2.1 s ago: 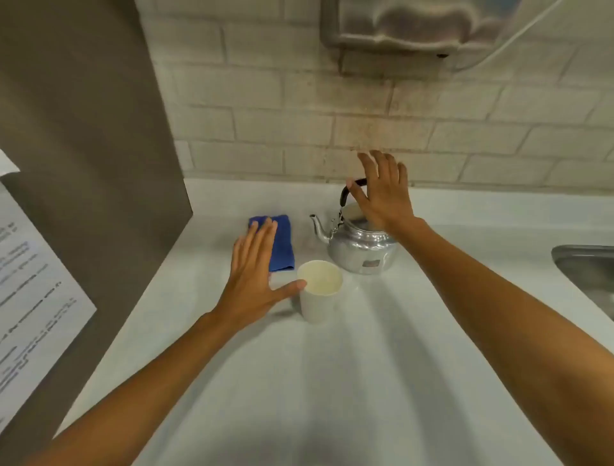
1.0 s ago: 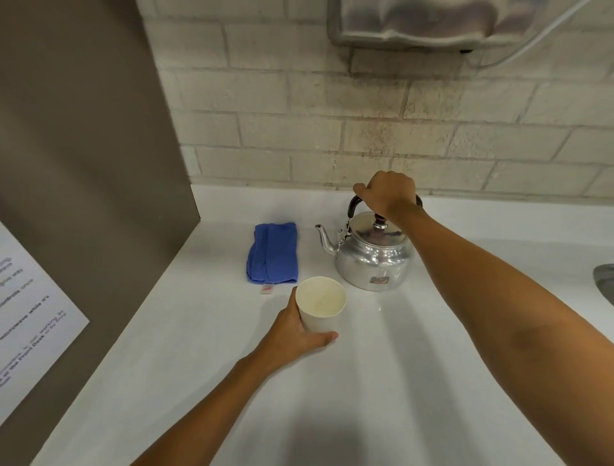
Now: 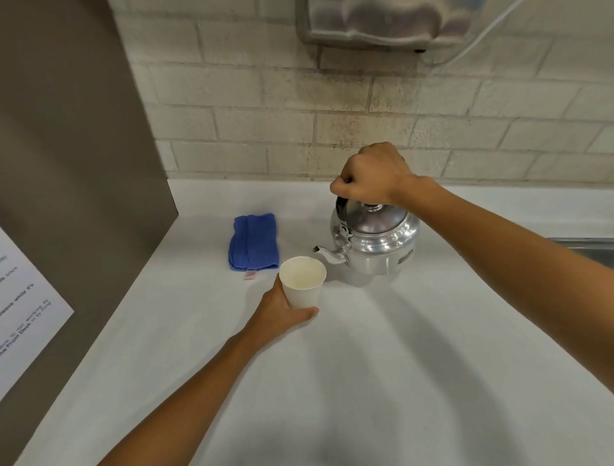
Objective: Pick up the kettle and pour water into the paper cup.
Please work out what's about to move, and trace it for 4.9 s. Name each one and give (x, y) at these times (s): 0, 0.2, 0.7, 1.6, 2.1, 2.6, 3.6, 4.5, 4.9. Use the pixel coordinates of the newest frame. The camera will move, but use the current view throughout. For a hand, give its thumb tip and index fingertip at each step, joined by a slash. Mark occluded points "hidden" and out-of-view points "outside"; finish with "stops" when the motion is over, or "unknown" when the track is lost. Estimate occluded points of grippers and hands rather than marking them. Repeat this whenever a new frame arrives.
silver metal kettle with black handle: (375, 234) (372, 232) (364, 225) (366, 217) (366, 212) (368, 209) (371, 210) (373, 211) (373, 232)
right hand: (344, 177)/(369, 182) (336, 182)/(361, 184) (323, 183)/(347, 185) (320, 180)/(347, 181) (317, 177)/(342, 175) (317, 175)/(344, 173) (320, 175)/(345, 173) (322, 175)/(347, 172) (333, 178)/(363, 184)

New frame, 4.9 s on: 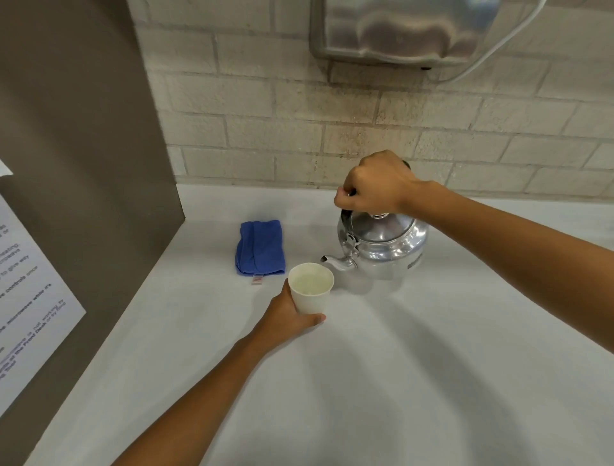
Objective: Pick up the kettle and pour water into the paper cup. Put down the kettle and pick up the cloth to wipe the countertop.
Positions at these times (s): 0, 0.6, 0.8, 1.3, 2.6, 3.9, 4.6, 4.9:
silver metal kettle with black handle: (383, 240) (351, 238) stops
folded blue cloth: (261, 248) (261, 248) (261, 248) (261, 248) (266, 255) (249, 325) (232, 358) (257, 407)
left hand: (326, 315)/(302, 276) (328, 316)/(306, 279) (328, 316)/(306, 279) (316, 324)/(297, 276) (284, 246)/(281, 230) (268, 319)/(279, 293) (255, 339)/(245, 308) (278, 391)/(274, 350)
right hand: (344, 187)/(373, 193) (345, 175)/(362, 190) (338, 177)/(357, 190) (335, 173)/(345, 173) (333, 311)/(351, 284) (332, 313)/(348, 287) stops

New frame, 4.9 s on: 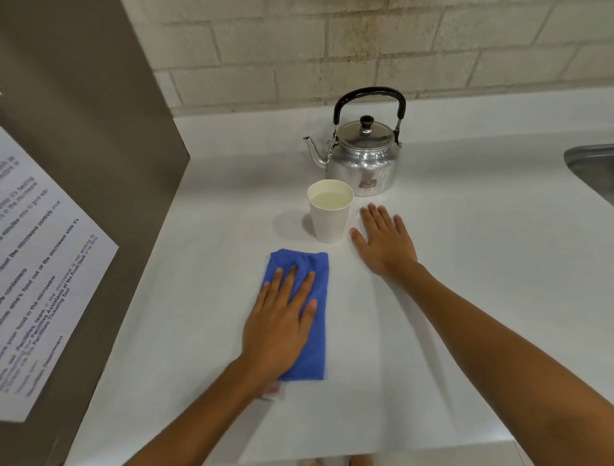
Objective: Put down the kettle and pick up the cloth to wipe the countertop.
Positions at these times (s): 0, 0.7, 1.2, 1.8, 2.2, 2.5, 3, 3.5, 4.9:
folded blue cloth: (293, 314) (350, 314) (426, 283) (402, 237) (422, 240) (397, 285) (373, 307) (360, 311) (283, 202)
left hand: (311, 299)/(302, 264) (281, 250)/(265, 226) (278, 250)/(265, 228) (278, 249)/(264, 227) (277, 250)/(263, 227) (278, 250)/(264, 228) (277, 249)/(263, 227) (385, 286)/(350, 253) (300, 194)/(301, 174)
right hand: (355, 230)/(366, 206) (353, 259)/(346, 250) (399, 269)/(398, 247) (378, 228)/(369, 204) (400, 234)/(386, 211) (368, 277)/(362, 254) (339, 293)/(337, 260) (378, 221)/(378, 199) (374, 223)/(377, 197)

